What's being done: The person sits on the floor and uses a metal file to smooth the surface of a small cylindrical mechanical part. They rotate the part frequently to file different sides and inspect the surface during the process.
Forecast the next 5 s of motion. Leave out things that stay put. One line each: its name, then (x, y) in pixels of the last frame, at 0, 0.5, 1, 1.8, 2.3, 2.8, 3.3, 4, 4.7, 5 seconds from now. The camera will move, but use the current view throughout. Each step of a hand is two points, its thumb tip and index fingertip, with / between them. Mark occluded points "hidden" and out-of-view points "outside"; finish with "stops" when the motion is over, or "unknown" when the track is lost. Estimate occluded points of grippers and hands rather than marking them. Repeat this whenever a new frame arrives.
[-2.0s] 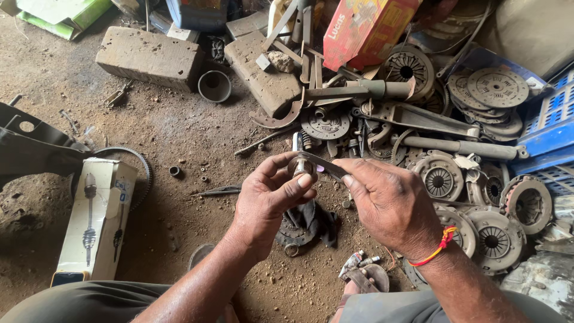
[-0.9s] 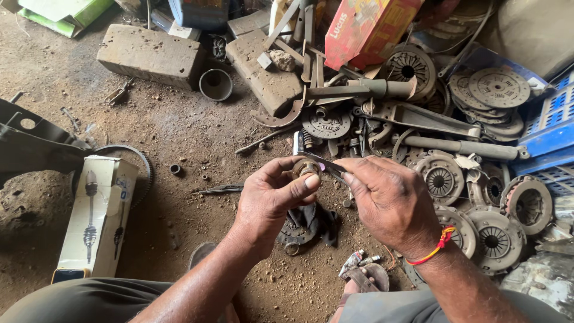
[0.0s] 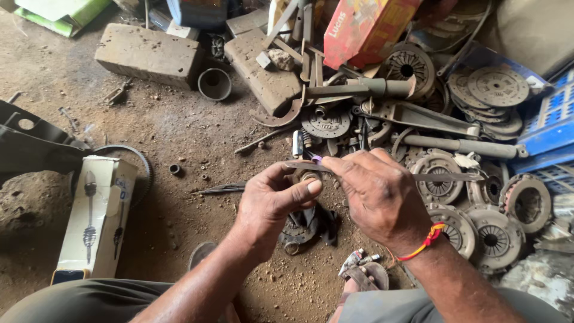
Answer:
long flat dark metal file: (381, 174) (368, 173) (378, 182) (362, 184) (357, 185) (363, 182) (351, 189) (357, 188) (361, 186) (362, 178)
right hand: (341, 176)/(327, 160) (343, 161)/(336, 147) (336, 175)/(323, 159) (333, 174)/(317, 151) (334, 174)/(316, 152) (336, 172)/(321, 150) (327, 180)/(310, 158) (328, 180)/(315, 157) (331, 176)/(314, 156) (340, 169)/(324, 145)

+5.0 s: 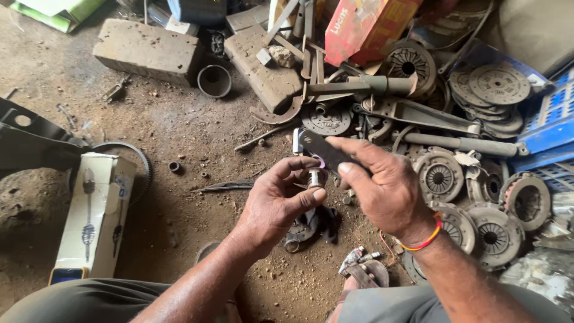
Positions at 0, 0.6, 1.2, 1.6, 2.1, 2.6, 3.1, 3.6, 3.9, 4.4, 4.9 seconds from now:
small cylindrical metal part: (316, 178) (317, 180) (320, 179) (317, 180) (311, 177) (307, 174) (309, 174) (307, 174) (308, 175) (310, 178) (303, 169)
long flat dark metal file: (368, 177) (366, 180) (390, 154) (382, 151) (366, 178) (364, 181) (363, 183) (363, 189) (367, 196) stops
left hand: (324, 191)/(318, 165) (324, 193)/(322, 170) (328, 192)/(321, 166) (321, 185)/(319, 171) (310, 174)/(311, 166) (302, 170)/(304, 165) (305, 171)/(307, 165) (305, 173)/(306, 161) (307, 176)/(306, 165) (312, 178)/(312, 166) (302, 172)/(302, 157)
right hand: (346, 167)/(330, 143) (335, 175)/(321, 151) (387, 142)/(377, 125) (379, 144)/(374, 137) (341, 169)/(332, 135) (336, 172)/(328, 142) (335, 174)/(326, 142) (334, 175)/(324, 145) (334, 176)/(322, 147) (332, 175)/(318, 144) (336, 176)/(323, 144)

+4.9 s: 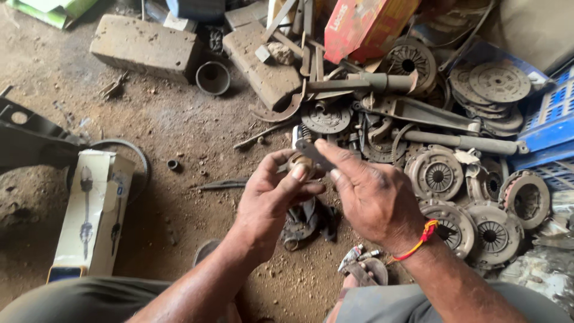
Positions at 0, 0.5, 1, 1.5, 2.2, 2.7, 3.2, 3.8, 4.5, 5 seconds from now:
small cylindrical metal part: (301, 165) (312, 176) (303, 164) (305, 167) (301, 166) (305, 175) (303, 175) (304, 180) (292, 164) (284, 168)
long flat dark metal file: (368, 190) (365, 189) (388, 178) (369, 181) (382, 184) (375, 189) (376, 193) (373, 197) (377, 203) (376, 186)
left hand: (300, 168)/(300, 153) (312, 176)/(316, 165) (297, 165)/(304, 154) (299, 164)/(309, 154) (295, 159)/(307, 155) (298, 168)/(308, 165) (301, 165)/(309, 164) (304, 171)/(309, 174) (284, 154)/(292, 159) (274, 162)/(285, 162)
right hand: (335, 172)/(322, 140) (332, 173)/(316, 141) (356, 152)/(344, 123) (339, 168)/(326, 137) (344, 169)/(331, 140) (333, 173)/(318, 141) (334, 173)/(319, 141) (332, 176)/(313, 144) (336, 181)/(325, 150) (351, 164)/(345, 149)

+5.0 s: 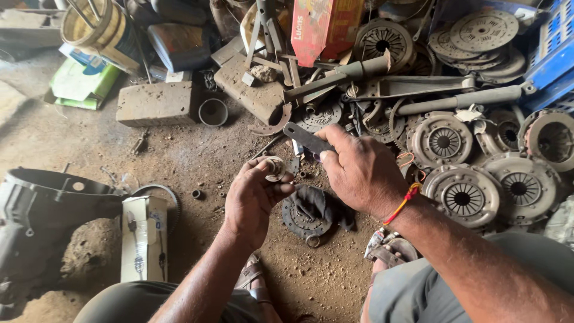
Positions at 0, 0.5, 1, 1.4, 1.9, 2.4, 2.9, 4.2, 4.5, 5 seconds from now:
small cylindrical metal part: (273, 168) (273, 169) (277, 176) (275, 172) (281, 177) (288, 181) (284, 181) (285, 176) (289, 175) (284, 176)
left hand: (261, 164)/(273, 163) (261, 167)/(274, 166) (265, 167)/(275, 173) (262, 159)/(275, 167) (272, 162)/(284, 171) (278, 163)/(291, 173) (275, 164)/(288, 174) (279, 163)/(285, 166) (281, 162)/(292, 165) (267, 161)/(293, 164)
right hand: (325, 149)/(318, 137) (314, 155)/(319, 143) (327, 150)/(331, 139) (306, 162)/(315, 149) (302, 164)/(307, 154) (287, 196)/(325, 174) (289, 201)/(330, 178) (292, 184)/(324, 164) (288, 188)/(310, 159) (291, 184)/(309, 156)

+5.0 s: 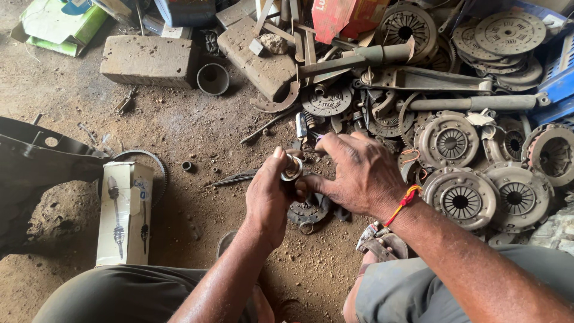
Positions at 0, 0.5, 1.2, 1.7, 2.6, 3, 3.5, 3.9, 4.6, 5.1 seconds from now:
long flat dark metal file: (361, 157) (385, 142) (379, 145) (386, 148) (367, 163) (368, 163) (386, 153) (390, 148) (375, 157) (388, 158)
left hand: (274, 151)/(300, 155) (279, 151)/(295, 169) (280, 150)/(291, 175) (284, 151)/(298, 171) (285, 156)/(298, 173) (279, 153)/(293, 170) (288, 153)/(300, 171) (287, 154)/(300, 166) (274, 152)/(291, 159) (274, 158)/(292, 147)
right hand: (299, 177)/(320, 149) (295, 194)/(328, 163) (296, 187)/(342, 171) (298, 189)/(328, 174) (297, 192)/(328, 164) (295, 189)/(331, 178) (298, 188)/(332, 169) (298, 190)/(341, 164) (304, 186)/(345, 176) (313, 156)/(321, 151)

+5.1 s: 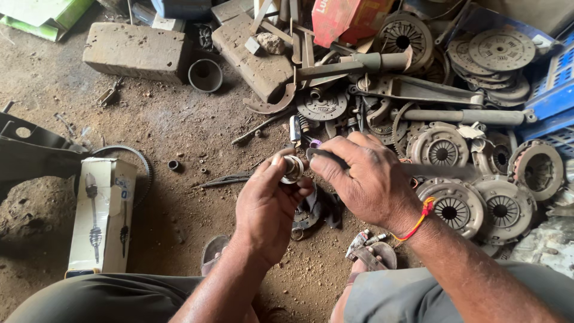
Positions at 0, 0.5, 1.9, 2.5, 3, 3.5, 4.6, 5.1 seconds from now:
long flat dark metal file: (393, 167) (412, 180) (419, 183) (422, 182) (423, 185) (431, 186) (419, 186) (411, 182)
left hand: (275, 160)/(293, 149) (279, 156)/(296, 160) (282, 158)/(296, 163) (281, 159)/(297, 167) (281, 157)/(296, 165) (273, 159)/(277, 148) (278, 175)/(286, 149) (303, 188)/(303, 149)
right hand: (317, 160)/(324, 155) (316, 160)/(323, 157) (313, 170)/(315, 161) (317, 166)/(320, 165) (315, 171)/(318, 165) (319, 161)/(324, 157) (314, 163)/(319, 153) (308, 169)/(314, 160)

